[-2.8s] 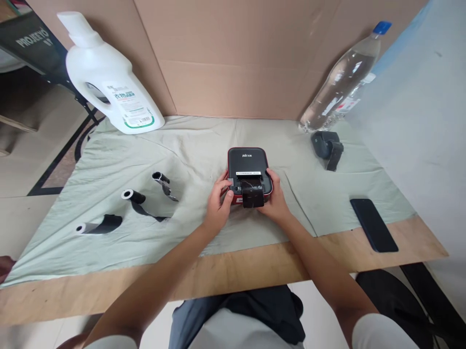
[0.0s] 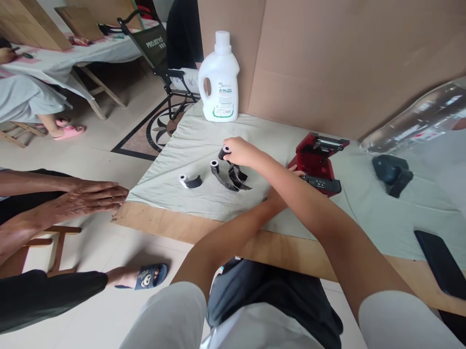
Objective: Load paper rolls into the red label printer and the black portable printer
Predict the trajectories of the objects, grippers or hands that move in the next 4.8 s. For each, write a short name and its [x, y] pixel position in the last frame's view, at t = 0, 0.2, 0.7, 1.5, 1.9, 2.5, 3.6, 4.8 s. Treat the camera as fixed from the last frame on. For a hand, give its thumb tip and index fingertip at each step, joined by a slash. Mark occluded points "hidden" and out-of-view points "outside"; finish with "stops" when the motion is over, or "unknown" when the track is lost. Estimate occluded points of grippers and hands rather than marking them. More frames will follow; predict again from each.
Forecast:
red and black label printer: [317, 167] [316, 166] [317, 169] [316, 169] [316, 169] [313, 170] [311, 177] [314, 174]
black paper roll: [226, 152] [224, 157] [225, 159] stops
black paper roll: [216, 168] [216, 168] [214, 168] [323, 170] [314, 167] [317, 174] hidden hidden
left hand: [303, 184]/[306, 178] [306, 182]/[306, 177] [306, 182]/[306, 175] [312, 198]/[319, 192] [316, 192]/[320, 190] [318, 194]/[328, 194] [303, 175]/[304, 172] [323, 179]/[302, 156]
right hand: [226, 157]/[226, 155] [223, 163]/[225, 160] [211, 170]/[213, 167] [327, 171]/[320, 165] [315, 170]/[307, 166] [354, 146]/[346, 140] [334, 176]/[333, 161] [309, 198]/[332, 171]

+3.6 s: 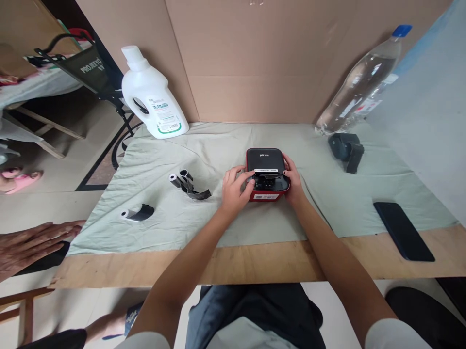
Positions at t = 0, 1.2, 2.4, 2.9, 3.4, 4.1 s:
red and black label printer: [267, 174] [268, 171] [177, 140] stops
black portable printer: [345, 148] [345, 148] [345, 148] [345, 148] [342, 147] [261, 174]
left hand: [250, 178]/[254, 173] [269, 178]/[250, 156] [164, 131]/[165, 123] [318, 163]/[321, 155] [330, 200]/[336, 193] [245, 185]/[252, 172]
right hand: [282, 170]/[280, 154] [264, 198]/[282, 165] [184, 155]/[192, 132] [342, 157]/[363, 147] [332, 156]/[357, 144] [250, 186]/[270, 173]

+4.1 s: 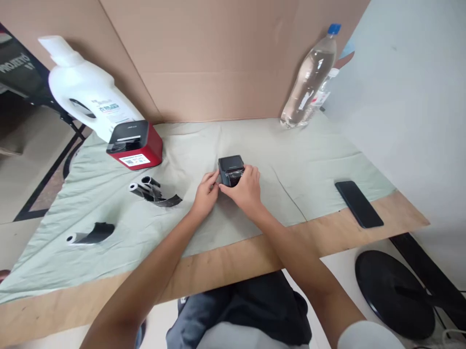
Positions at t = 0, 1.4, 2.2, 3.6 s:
left hand: [217, 184]/[223, 170] [218, 186]/[223, 172] [215, 187]/[224, 174] [229, 184]/[224, 172]
right hand: [222, 185]/[240, 168] [235, 179]/[243, 167] [248, 167]/[243, 176] [245, 162]/[241, 157]

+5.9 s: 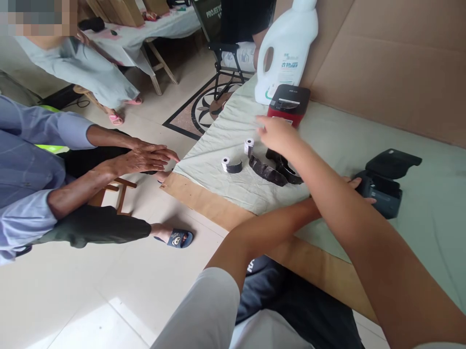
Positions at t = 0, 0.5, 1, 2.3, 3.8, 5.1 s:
black portable printer: hidden hidden [385, 189] [380, 192] [379, 202] [373, 200]
black paper roll: [275, 157] [283, 142] [450, 165] [374, 183] [383, 192] hidden
right hand: [252, 134]/[255, 128] [282, 152]/[281, 141] outside/[414, 169] [386, 184]/[374, 176] [406, 191]/[395, 185] [376, 192]/[380, 183]

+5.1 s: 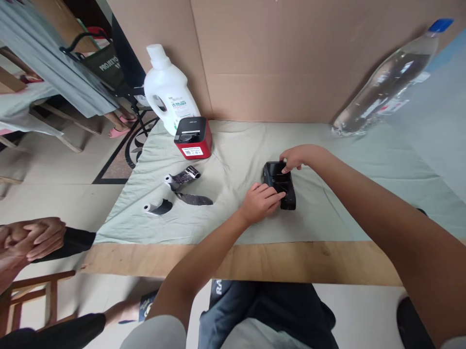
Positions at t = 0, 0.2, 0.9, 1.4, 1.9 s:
left hand: [279, 197]/[284, 194] [278, 195]/[283, 191] [272, 185]/[270, 174] [273, 188]/[268, 173] [272, 187]/[262, 169]
right hand: [279, 176]/[282, 167] [277, 172]/[281, 163] [280, 176]/[280, 166] [282, 172]/[281, 159] [289, 169]/[284, 170]

